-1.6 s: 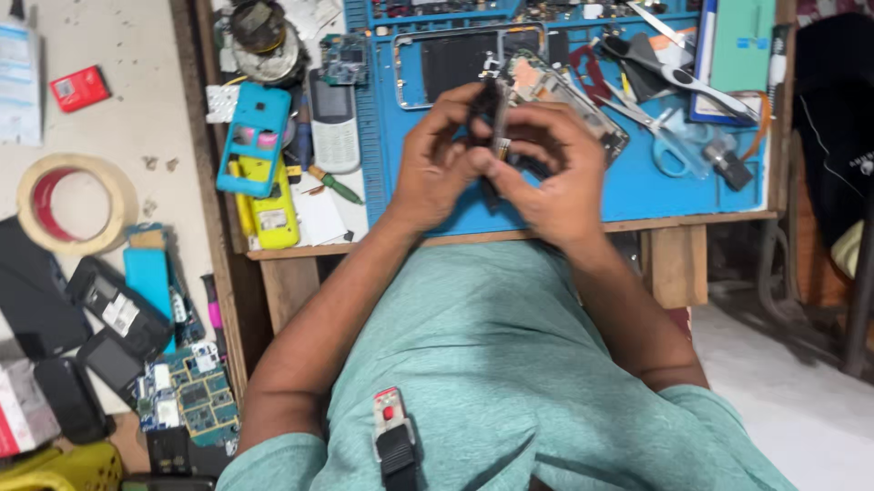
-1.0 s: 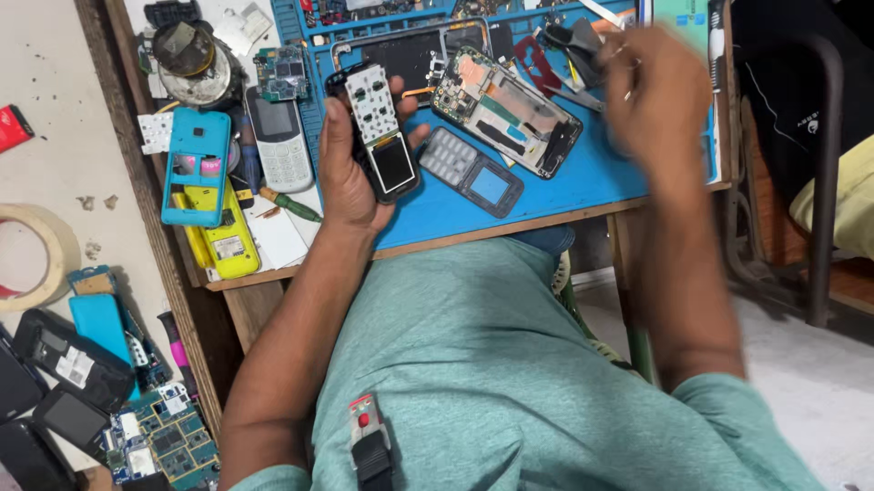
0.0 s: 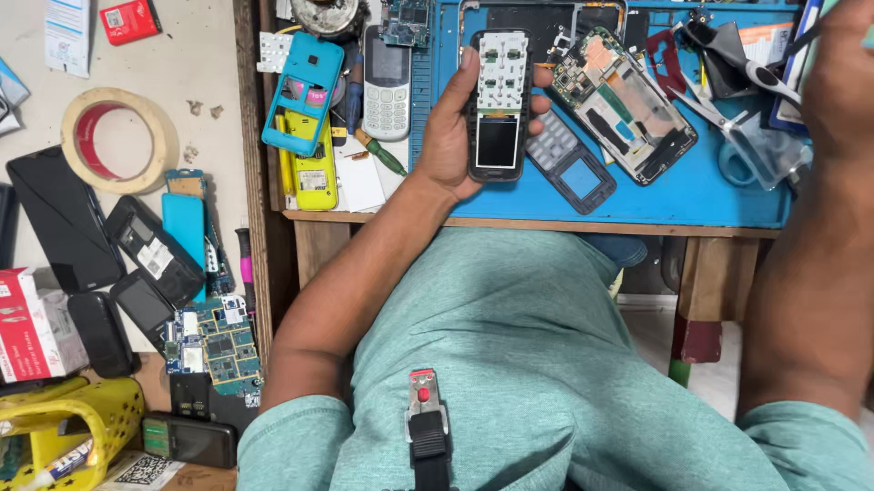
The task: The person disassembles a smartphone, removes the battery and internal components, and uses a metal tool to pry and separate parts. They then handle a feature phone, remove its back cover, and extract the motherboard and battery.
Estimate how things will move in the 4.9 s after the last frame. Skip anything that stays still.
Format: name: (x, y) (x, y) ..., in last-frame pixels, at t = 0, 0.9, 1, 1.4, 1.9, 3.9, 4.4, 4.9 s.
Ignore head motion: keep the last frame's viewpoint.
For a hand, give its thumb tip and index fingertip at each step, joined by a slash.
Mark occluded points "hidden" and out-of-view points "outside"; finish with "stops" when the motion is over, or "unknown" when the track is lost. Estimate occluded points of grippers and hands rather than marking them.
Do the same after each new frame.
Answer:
green phone motherboard with screen: (500, 101) (518, 80) (514, 77) (518, 78) (519, 78) (502, 85) (494, 78) (500, 85)
black feature phone housing: (498, 109) (517, 87) (514, 85) (518, 85) (519, 85) (508, 107) (499, 102) (505, 107)
metal tweezers: (811, 33) (650, 135) (656, 152) (640, 170) (628, 162) (688, 124) hidden hidden
left hand: (464, 55)/(529, 56) (463, 37)/(545, 5) (458, 39)/(542, 5) (458, 39)/(545, 5) (462, 42)/(547, 3) (465, 50)/(517, 61) (445, 47)/(507, 61) (453, 58)/(517, 73)
right hand: (778, 40)/(798, 33) (613, 129)/(654, 114) (610, 137)/(637, 126) (598, 143)/(614, 138) (573, 133)/(586, 130) (634, 114)/(647, 106) (667, 253)/(692, 244) (606, 265)/(635, 265)

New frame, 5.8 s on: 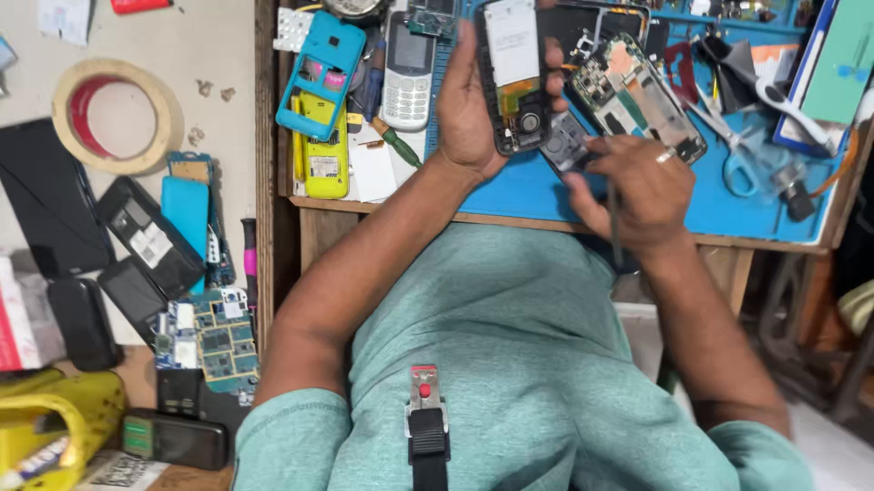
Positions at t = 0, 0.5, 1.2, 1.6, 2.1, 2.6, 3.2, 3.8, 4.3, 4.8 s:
green phone motherboard with screen: (515, 57) (530, 60) (537, 61) (529, 65) (518, 68) (555, 75) (588, 77) (629, 106) (773, 140) (754, 175)
black feature phone housing: (513, 76) (511, 79) (513, 82) (509, 89) (505, 93) (527, 95) (592, 55) (621, 69) (586, 65) (567, 100)
metal tweezers: (615, 218) (653, 165) (618, 170) (609, 201) (583, 227) (607, 170) (639, 91) (700, 88) hidden hidden
left hand: (457, 28)/(539, 8) (481, 28)/(560, 4) (489, 27)/(570, 9) (478, 36)/(552, 14) (466, 46)/(533, 17) (514, 38)/(586, 27) (548, 71)/(591, 16) (575, 83)/(599, 7) (559, 38)/(578, 33) (586, 90)/(580, 37)
right hand: (572, 166)/(595, 166) (594, 139)/(587, 121) (565, 145)/(576, 145) (559, 151)/(562, 155) (553, 154)/(552, 163) (699, 136)/(651, 140) (554, 113)/(596, 66) (604, 130)/(638, 88) (805, 176)/(752, 111) (783, 202)/(728, 153)

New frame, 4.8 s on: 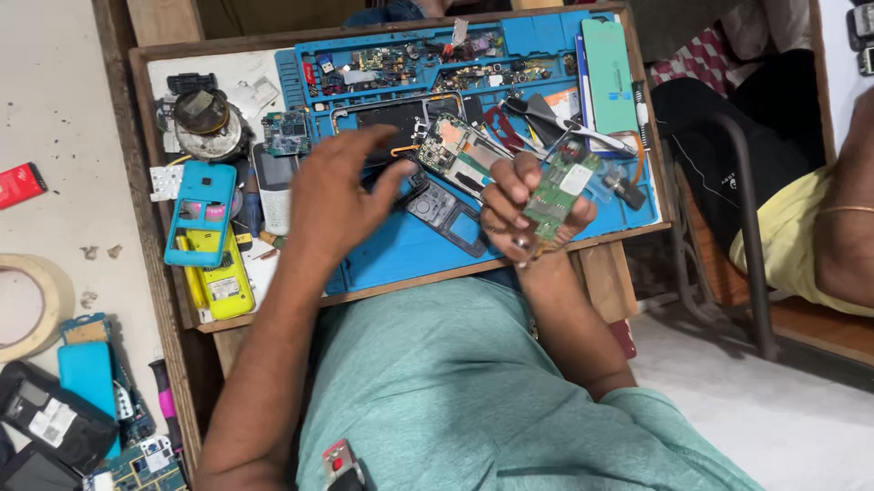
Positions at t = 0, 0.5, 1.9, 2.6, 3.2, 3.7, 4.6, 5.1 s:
green phone motherboard with screen: (559, 194) (524, 214) (524, 216) (533, 214) (534, 215) (530, 219) (521, 224) (522, 223)
left hand: (415, 168)/(396, 131) (498, 188)/(503, 164) (501, 212)/(500, 201) (509, 214)/(506, 200) (510, 215)/(508, 203) (507, 212)/(507, 199) (497, 205)/(500, 200) (496, 205)/(498, 201)
right hand: (585, 207)/(536, 183) (550, 224)/(497, 211) (551, 228)/(498, 202) (562, 221)/(510, 204) (562, 223)/(510, 211) (555, 228)/(507, 212) (552, 230)/(499, 222) (552, 229)/(499, 226)

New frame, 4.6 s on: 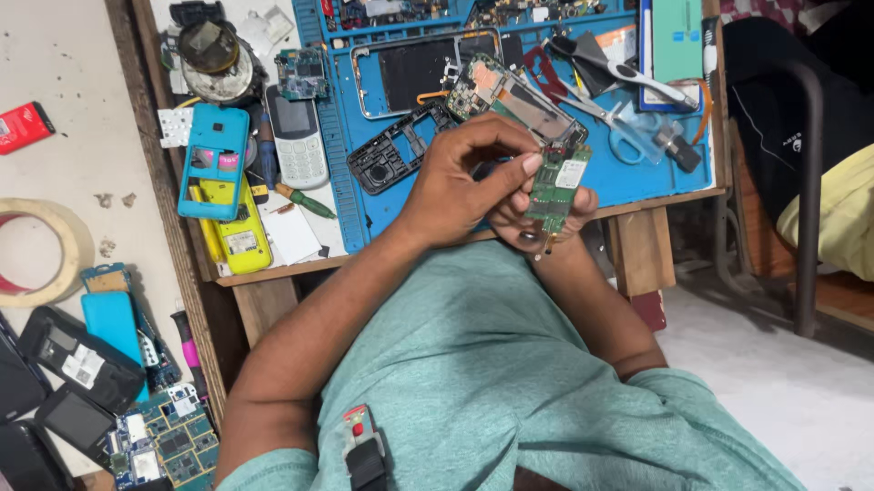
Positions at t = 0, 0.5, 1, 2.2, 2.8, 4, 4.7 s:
green phone motherboard with screen: (556, 188) (557, 186) (554, 179) (555, 189) (556, 190) (566, 167) (546, 189)
left hand: (532, 165)/(535, 159) (531, 165)/(533, 161) (529, 156)/(534, 147) (530, 164)/(535, 157) (529, 166)/(536, 158) (540, 219)/(531, 132) (526, 215)/(548, 153)
right hand: (588, 196)/(530, 184) (589, 195)/(530, 189) (589, 189)/(526, 182) (586, 195)/(531, 187) (582, 201)/(529, 186) (570, 194)/(562, 132) (535, 221)/(553, 160)

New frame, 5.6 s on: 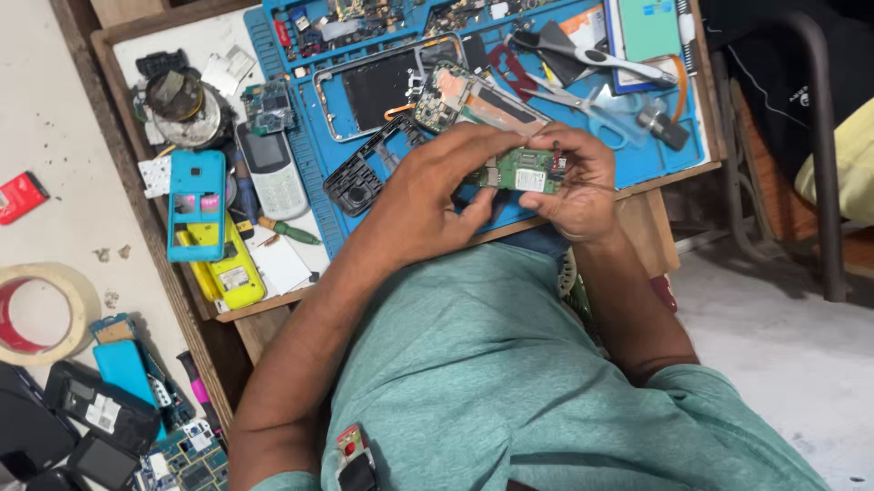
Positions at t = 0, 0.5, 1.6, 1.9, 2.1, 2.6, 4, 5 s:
green phone motherboard with screen: (519, 170) (537, 151) (580, 144) (574, 147) (571, 148) (576, 147) (740, 102) (739, 99)
metal tweezers: hidden hidden (711, 185) (680, 185) (676, 187) (678, 186) (835, 165) (831, 155)
left hand: (495, 195)/(523, 137) (521, 180)/(546, 118) (564, 175)/(586, 118) (560, 177)/(581, 122) (557, 178)/(578, 123) (558, 176)/(582, 124) (702, 104)/(769, 82) (707, 106)/(768, 79)
right hand: (526, 204)/(544, 145) (708, 130)/(721, 40) (669, 165)/(674, 163) (630, 165)/(648, 163) (625, 165)/(641, 162) (633, 156)/(648, 160) (814, 136)/(828, 139) (808, 127)/(817, 131)

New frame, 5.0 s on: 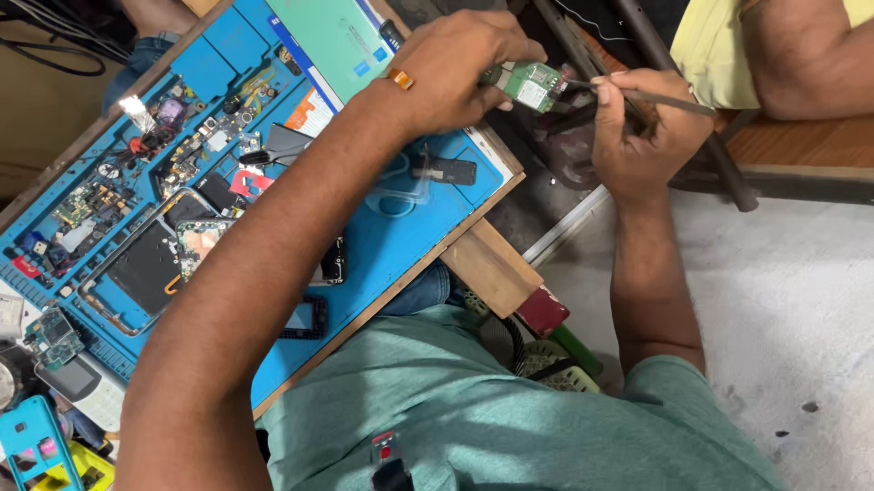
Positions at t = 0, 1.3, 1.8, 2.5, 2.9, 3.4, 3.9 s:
green phone motherboard with screen: (527, 85) (522, 91) (521, 93) (525, 103) stops
metal tweezers: (642, 97) (635, 108) (639, 113) (649, 129) (634, 128) (633, 128) (633, 136)
left hand: (504, 105)/(539, 54) (499, 111)/(533, 62) (499, 113)/(533, 65) (499, 115)/(535, 72) stops
right hand: (605, 80)/(615, 81) (604, 87)/(613, 87) (605, 92)/(615, 93) (613, 104)/(625, 104) (595, 109)/(613, 108) (590, 111)/(606, 110) (593, 121)/(605, 120)

